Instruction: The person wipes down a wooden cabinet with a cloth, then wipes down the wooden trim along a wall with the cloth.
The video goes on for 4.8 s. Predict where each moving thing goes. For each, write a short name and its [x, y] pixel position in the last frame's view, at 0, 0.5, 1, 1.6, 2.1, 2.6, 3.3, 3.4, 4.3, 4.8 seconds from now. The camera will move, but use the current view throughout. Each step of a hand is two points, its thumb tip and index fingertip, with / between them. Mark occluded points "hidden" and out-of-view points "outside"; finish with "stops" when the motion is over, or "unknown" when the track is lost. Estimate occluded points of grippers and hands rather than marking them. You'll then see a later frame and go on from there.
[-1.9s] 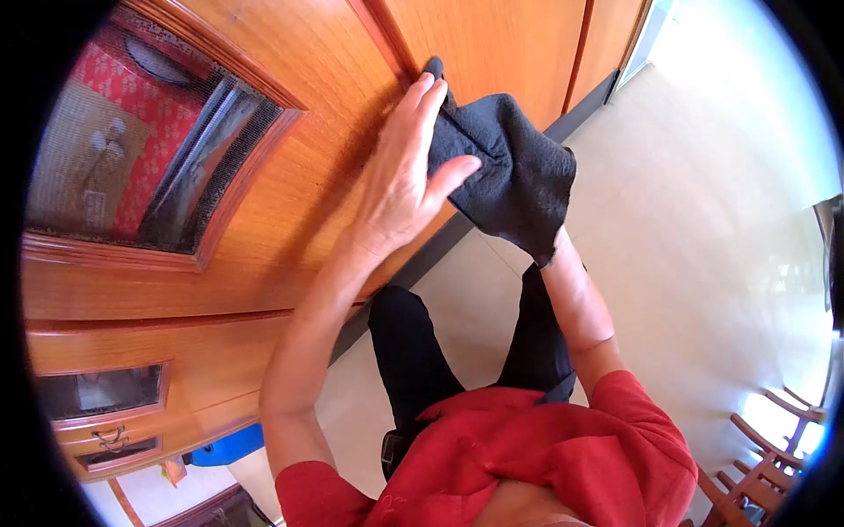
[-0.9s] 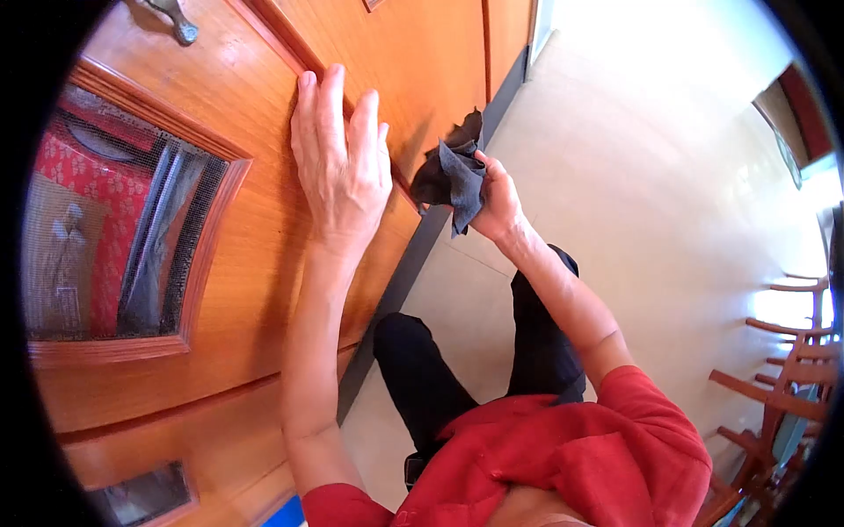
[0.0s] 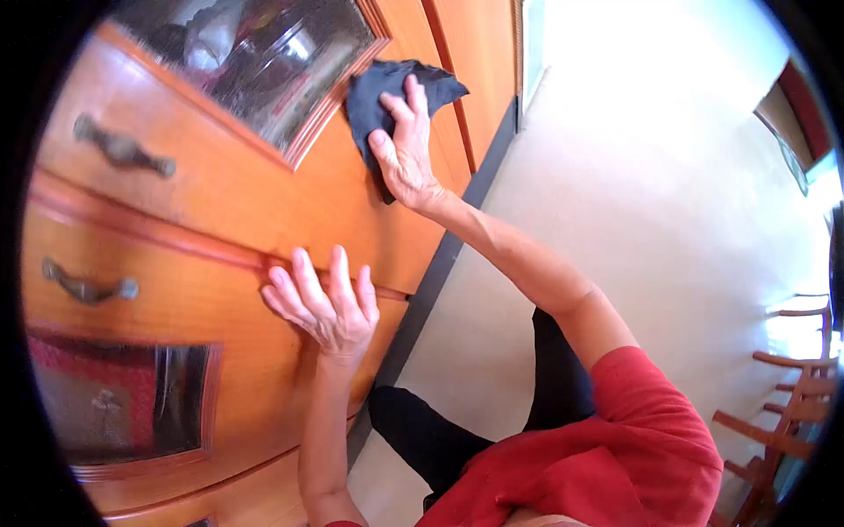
dark gray cloth: [392, 108] [489, 12] outside [497, 34] [484, 120] [493, 111] [492, 119] [494, 98] [490, 125] [492, 120]
left hand: [365, 263]/[333, 241] [404, 94]/[378, 65] [408, 94]/[380, 65] [407, 98]/[379, 62] [405, 99]/[381, 63] [402, 100]/[374, 66] [409, 95]/[378, 67] [410, 93]/[381, 66] [394, 94]/[391, 71] [401, 90]/[389, 67]
right hand: [372, 132]/[386, 92] [479, 2]/outside outside [494, 26]/[500, 14] [485, 102]/[493, 99] [493, 97]/[500, 95] [494, 99]/[495, 96] [495, 81]/[495, 74] [489, 95]/[506, 71] [489, 109]/[498, 80]

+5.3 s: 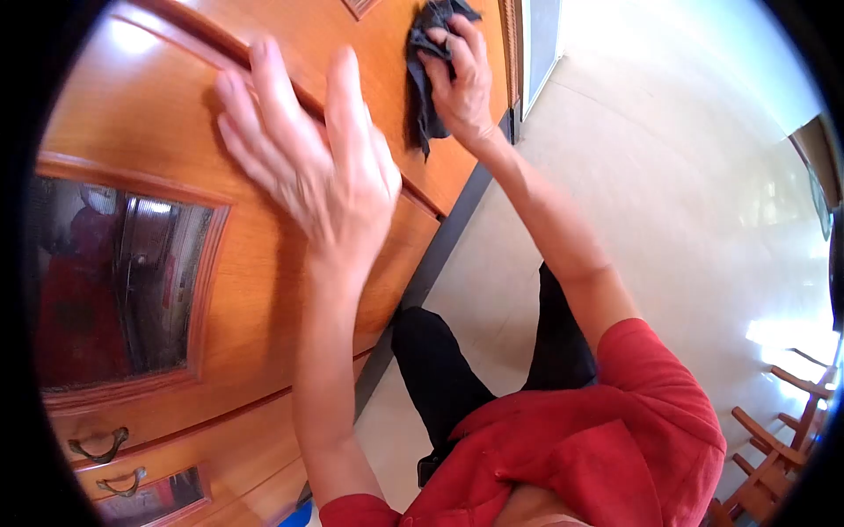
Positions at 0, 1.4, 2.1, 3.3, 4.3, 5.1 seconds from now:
dark gray cloth: [433, 63] [463, 102] [475, 121] [480, 133] [498, 51] [490, 132]
left hand: [365, 104]/[347, 60] [407, 46]/[396, 33] [411, 47]/[400, 34] [412, 48]/[408, 35] [411, 43]/[407, 30] [414, 43]/[399, 27]
right hand: [430, 59]/[438, 38] [472, 93]/[476, 79] [476, 113]/[481, 104] [485, 132]/[491, 94] [503, 30]/[513, 13] [492, 111]/[503, 105]

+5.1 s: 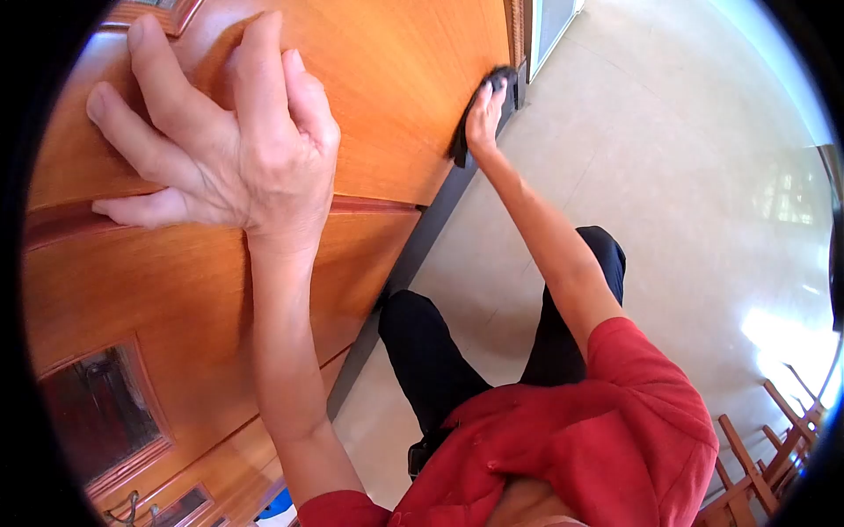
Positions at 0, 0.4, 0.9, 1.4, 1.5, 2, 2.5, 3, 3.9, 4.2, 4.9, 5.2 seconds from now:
dark gray cloth: [479, 111] [414, 195] [462, 105] [410, 3] [461, 61] [512, 228] [513, 228] [521, 267] hidden hidden hidden hidden
left hand: [298, 42]/[271, 23] [319, 37]/[289, 15] [303, 38]/[255, 4] [301, 57]/[229, 3] [308, 55]/[236, 3] [327, 26]/outside [356, 106]/[327, 84] [359, 70]/[357, 52] unknown
right hand: [481, 86]/[496, 76] [406, 189]/[435, 161] [458, 82]/[481, 55] [395, 30]/outside [446, 49]/[468, 18] [512, 178]/[481, 177] [518, 198]/[499, 180] [540, 241]/[517, 231] unknown

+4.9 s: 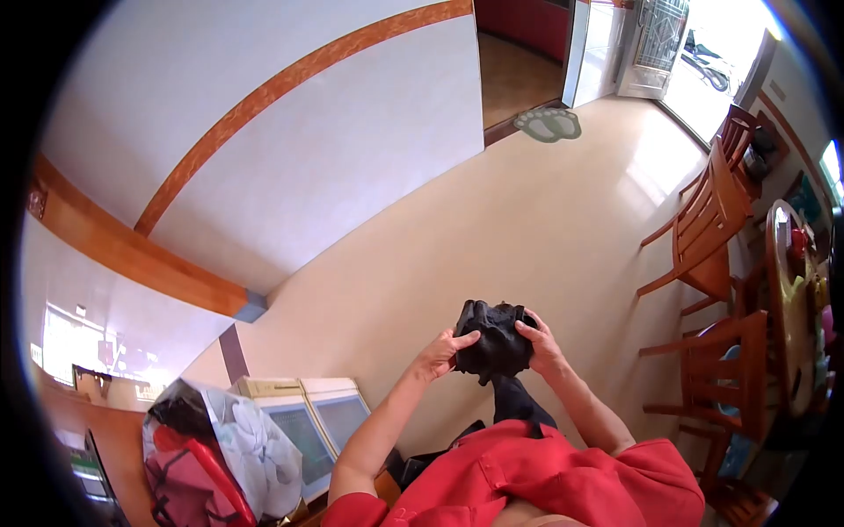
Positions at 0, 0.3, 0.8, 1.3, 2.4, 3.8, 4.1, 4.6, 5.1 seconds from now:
dark gray cloth: [493, 339] [491, 254] [474, 175] [460, 123] [454, 3] [458, 21] [443, 23] [440, 48] [445, 22]
left hand: [475, 334]/[482, 329] [491, 247]/[487, 234] [485, 172]/[484, 177] [475, 117]/[474, 122] [421, 54]/[424, 56] [439, 46]/[442, 52] [439, 46]/[442, 52] [438, 51]/[441, 57] [452, 33]/[454, 36]
right hand: [516, 325]/[511, 312] [514, 240]/[525, 234] [493, 162]/[473, 162] [480, 115]/[462, 115] [449, 10]/[457, 1] [460, 28]/[452, 25] [446, 29]/[436, 26] [440, 51]/[431, 51] [448, 27]/[436, 24]

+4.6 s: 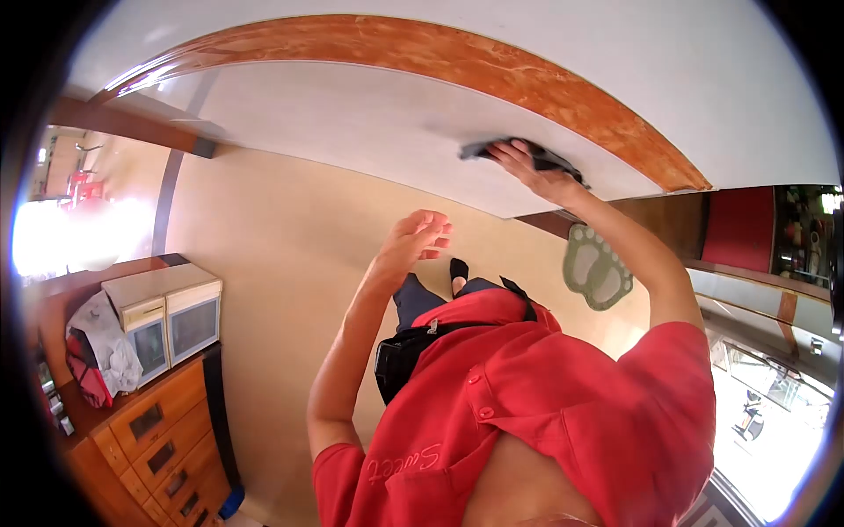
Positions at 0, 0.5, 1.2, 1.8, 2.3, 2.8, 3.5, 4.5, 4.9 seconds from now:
dark gray cloth: [525, 155] [591, 144] [572, 137] [380, 60] [475, 85] [380, 71] [380, 82] [523, 126] [592, 154]
left hand: [441, 220]/[447, 223] [541, 207]/[543, 206] [616, 175]/[598, 136] [405, 45]/[363, 41] [519, 94]/[488, 78] [420, 52]/[371, 54] [385, 67]/[356, 76] [558, 142]/[526, 121] [604, 180]/[599, 158]
right hand: [522, 156]/[495, 147] [582, 158]/[563, 132] [650, 169]/[663, 160] [649, 152]/[661, 137] [648, 151]/[662, 136] [648, 150]/[662, 135] [649, 150]/[659, 136] [649, 150]/[658, 135] [668, 176]/[668, 161]

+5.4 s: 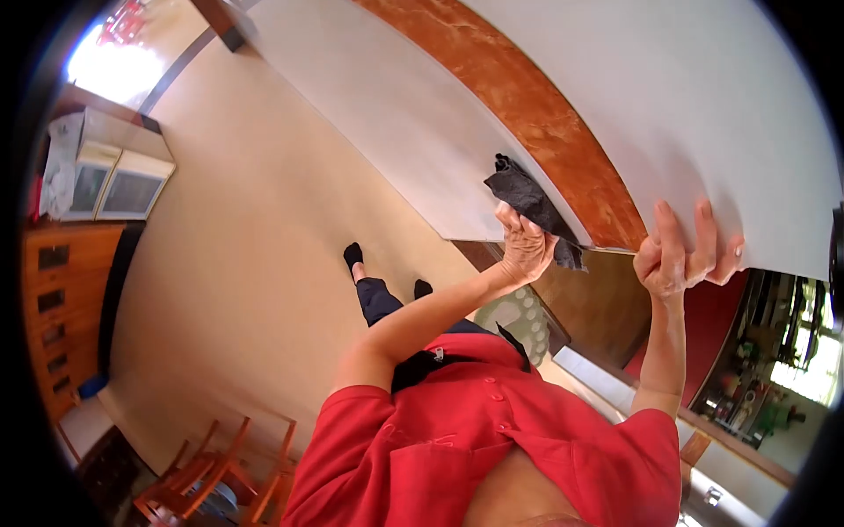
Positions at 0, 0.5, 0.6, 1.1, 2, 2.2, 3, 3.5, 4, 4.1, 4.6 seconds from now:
dark gray cloth: [530, 207] [409, 87] [443, 133] [416, 40] [390, 28] [375, 12] outside outside outside [293, 13] outside
left hand: [552, 229]/[530, 202] [420, 87]/[396, 73] [463, 145]/[437, 117] [417, 27]/[390, 17] [418, 30]/[381, 9] [406, 17]/outside outside outside outside [303, 1]/[295, 4] outside
right hand: [667, 230]/[658, 204] [667, 233]/[659, 206] [667, 233]/[658, 206] [670, 236]/[656, 207] [529, 149]/[521, 129] [532, 140]/[536, 123] [466, 86]/[471, 56] [351, 38]/[339, 24] outside outside outside

